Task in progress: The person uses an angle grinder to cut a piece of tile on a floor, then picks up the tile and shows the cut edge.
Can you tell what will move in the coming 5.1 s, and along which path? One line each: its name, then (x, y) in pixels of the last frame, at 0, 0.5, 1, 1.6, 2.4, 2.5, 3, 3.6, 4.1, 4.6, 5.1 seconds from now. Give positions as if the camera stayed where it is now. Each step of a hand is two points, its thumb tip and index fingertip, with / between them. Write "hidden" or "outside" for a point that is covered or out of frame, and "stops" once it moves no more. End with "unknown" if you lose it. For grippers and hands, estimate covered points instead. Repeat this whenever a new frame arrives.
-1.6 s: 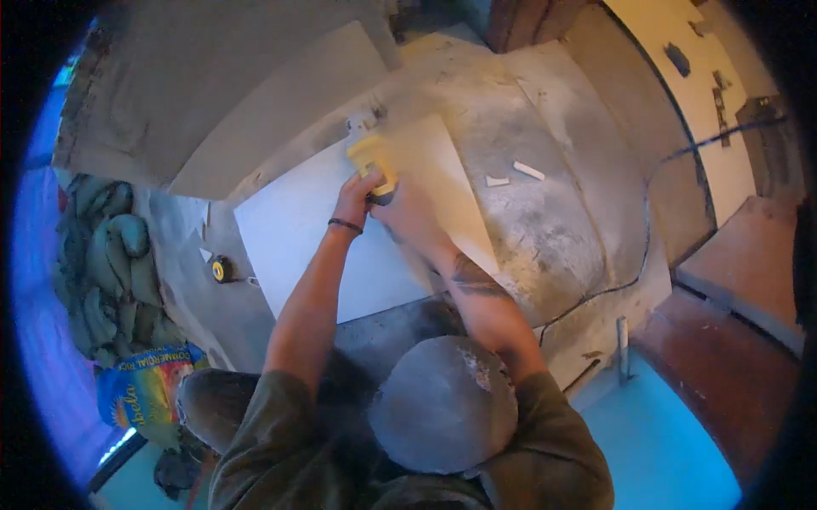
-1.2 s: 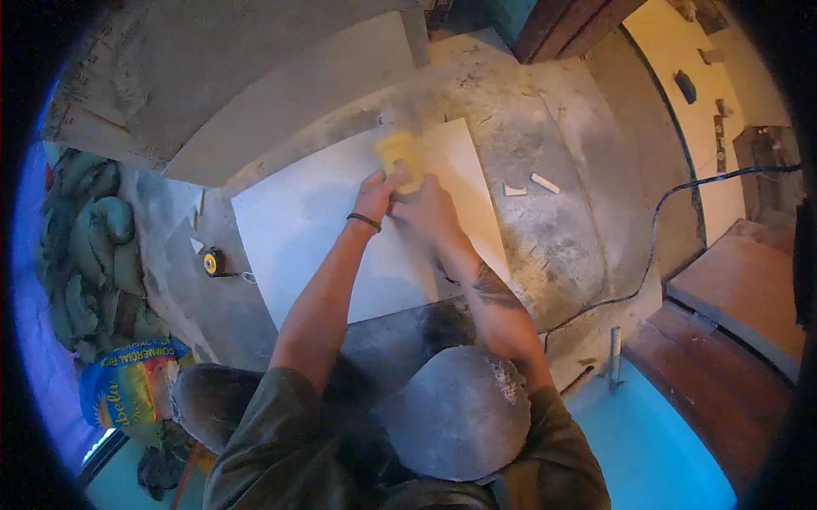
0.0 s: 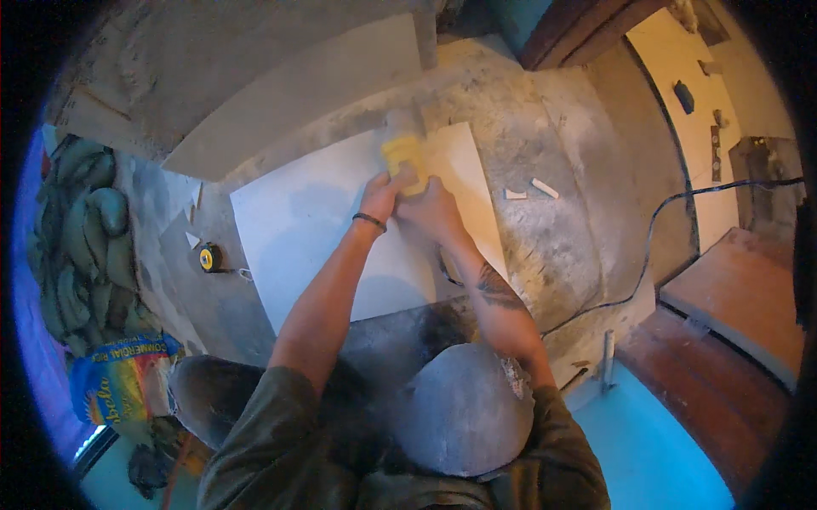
left hand: (406, 173)/(410, 169) (404, 169)/(408, 169) (406, 170)/(409, 173) (409, 169)/(414, 171) (410, 170)/(414, 168) (407, 171)/(411, 170) (406, 168)/(412, 167) (413, 163)/(417, 163) (407, 162)/(413, 162) (404, 154)/(411, 158) (403, 154)/(410, 158)

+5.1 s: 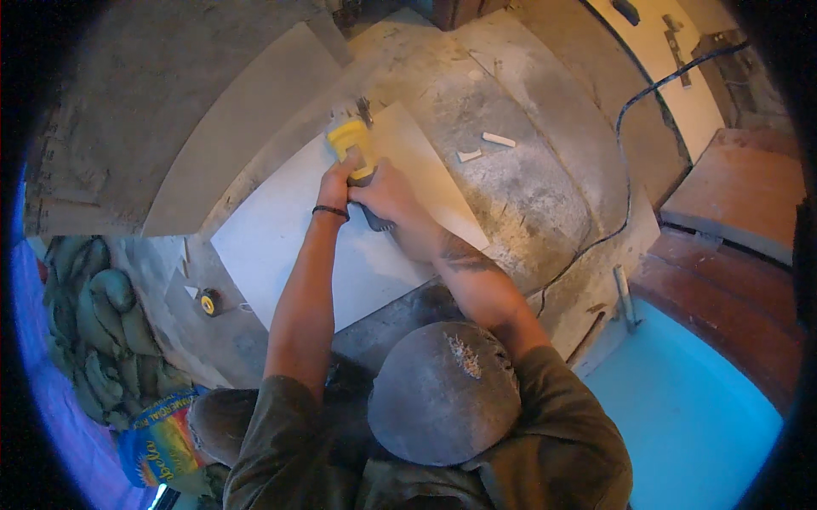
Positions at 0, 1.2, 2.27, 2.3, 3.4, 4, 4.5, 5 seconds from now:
right hand: (349, 191)/(375, 173) (340, 188)/(370, 173) (333, 188)/(364, 176) (333, 188)/(365, 175) stops

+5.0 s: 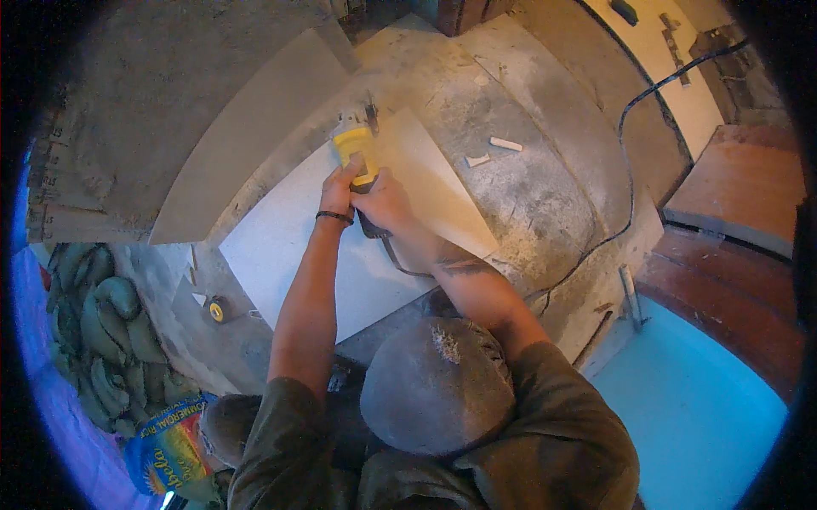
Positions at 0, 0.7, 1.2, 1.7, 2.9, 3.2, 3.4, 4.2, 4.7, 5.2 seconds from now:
yellow angle grinder: (357, 153) (355, 158) (361, 155) (355, 158) (356, 157) (357, 158) (352, 160) (347, 168) (350, 164) (438, 154)
left hand: (352, 157)/(362, 159) (354, 162)/(361, 160) (357, 160)/(364, 157) (353, 161)/(361, 159) (355, 161)/(362, 159) (356, 160)/(361, 159) (351, 165)/(357, 160) (348, 171)/(354, 164) (350, 168)/(357, 163) (298, 198)/(281, 181)
right hand: (346, 198)/(375, 181) (348, 199)/(371, 178) (349, 197)/(374, 179) (346, 197)/(374, 181) (348, 199)/(374, 180) (348, 199)/(372, 181) (346, 201)/(373, 182) (346, 207)/(371, 187) (347, 206)/(373, 185) (431, 207)/(438, 179)

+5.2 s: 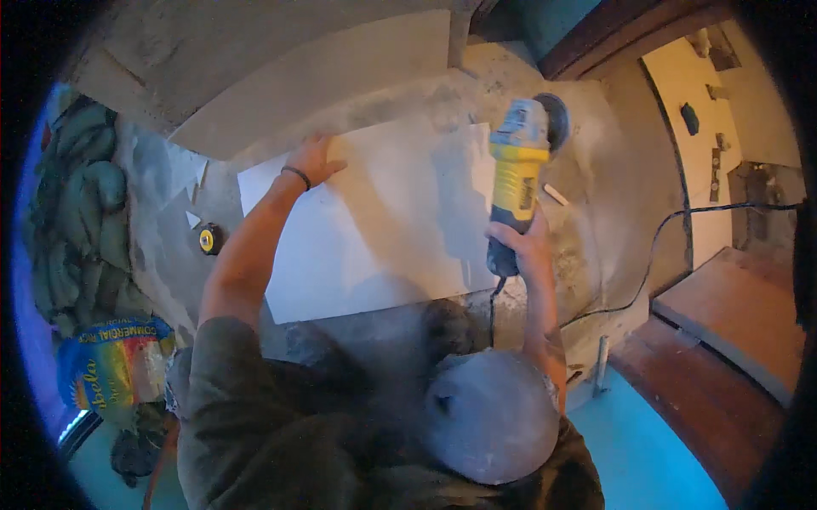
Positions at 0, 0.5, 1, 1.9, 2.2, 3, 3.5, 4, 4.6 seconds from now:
yellow angle grinder: (517, 181) (597, 208) (643, 222) (549, 249) (589, 293) (560, 267) (558, 261) (555, 272) (556, 277)
large white tile: (370, 219) (373, 218) (324, 211) (262, 228) (278, 264) (303, 246) (296, 247) (302, 246) (303, 249)
left hand: (347, 159)/(336, 135) (333, 154)/(313, 147) (250, 139)/(232, 132) (294, 117)/(272, 102) (298, 122)/(281, 99) (283, 119)/(254, 104) (283, 121)/(260, 101) (284, 121)/(258, 102) (284, 119)/(251, 107)
right hand: (493, 225)/(505, 202) (556, 276)/(560, 230) (609, 331)/(596, 214) (550, 307)/(529, 265) (572, 335)/(546, 283) (567, 278)/(533, 245) (571, 264)/(528, 239) (571, 273)/(523, 245) (569, 283)/(528, 250)

